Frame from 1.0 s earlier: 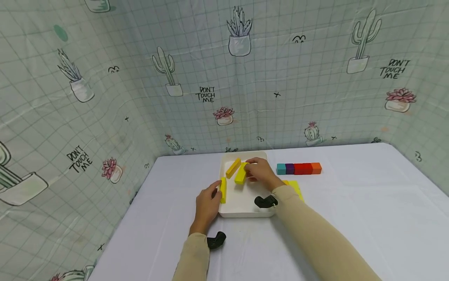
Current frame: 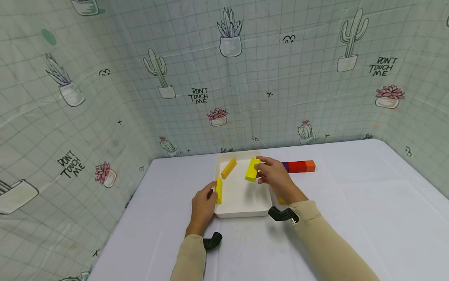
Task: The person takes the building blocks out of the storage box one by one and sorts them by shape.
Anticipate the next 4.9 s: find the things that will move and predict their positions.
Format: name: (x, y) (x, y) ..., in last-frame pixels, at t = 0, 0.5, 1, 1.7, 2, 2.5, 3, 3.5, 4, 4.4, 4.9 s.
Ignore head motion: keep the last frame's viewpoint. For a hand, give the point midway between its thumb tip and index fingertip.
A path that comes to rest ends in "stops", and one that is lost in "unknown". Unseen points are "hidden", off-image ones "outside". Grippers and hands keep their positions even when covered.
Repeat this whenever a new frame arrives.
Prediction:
yellow rectangular block: (253, 169) (265, 168) (281, 168) (300, 182) (302, 186) (301, 189) stops
right hand: (257, 160) (270, 159) (284, 161) (300, 174) (301, 177) (299, 181) (299, 182) (298, 183) (297, 190) (297, 190) (296, 176)

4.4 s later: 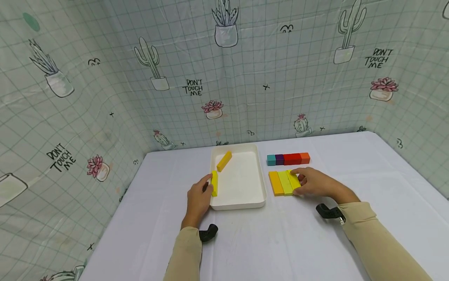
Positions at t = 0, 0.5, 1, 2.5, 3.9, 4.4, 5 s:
yellow rectangular block: (215, 183) (215, 183) (215, 183) (213, 184) (228, 181) (240, 171) (254, 172)
right hand: (292, 183) (291, 169) (261, 162) (215, 177) (229, 174) (243, 164) (255, 163)

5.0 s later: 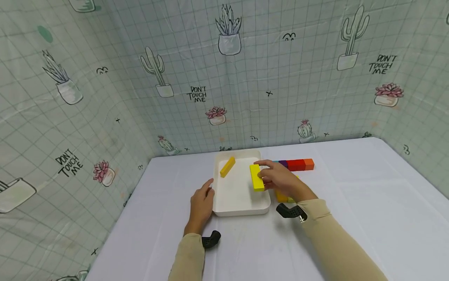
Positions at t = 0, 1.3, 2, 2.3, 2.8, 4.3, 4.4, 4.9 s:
yellow rectangular block: (257, 177) (308, 183) (309, 188) stops
right hand: (258, 168) (307, 174) (308, 179) (307, 181) (307, 181) (240, 163) (239, 162) (233, 161)

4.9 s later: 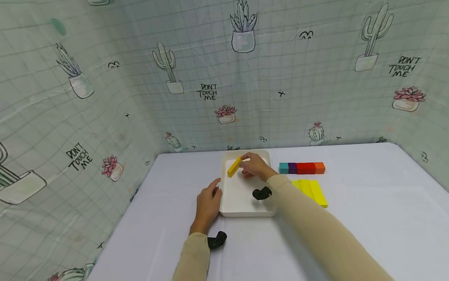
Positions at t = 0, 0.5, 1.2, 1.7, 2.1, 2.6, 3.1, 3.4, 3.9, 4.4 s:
orange-yellow rectangular block: (234, 166) (235, 169) (240, 168) (255, 156) (284, 159) (307, 168) (324, 179) (330, 182) (330, 192) (331, 193)
right hand: (241, 161) (235, 164) (244, 164) (260, 152) (287, 154) (310, 164) (325, 172) (331, 174) (330, 183) (331, 188)

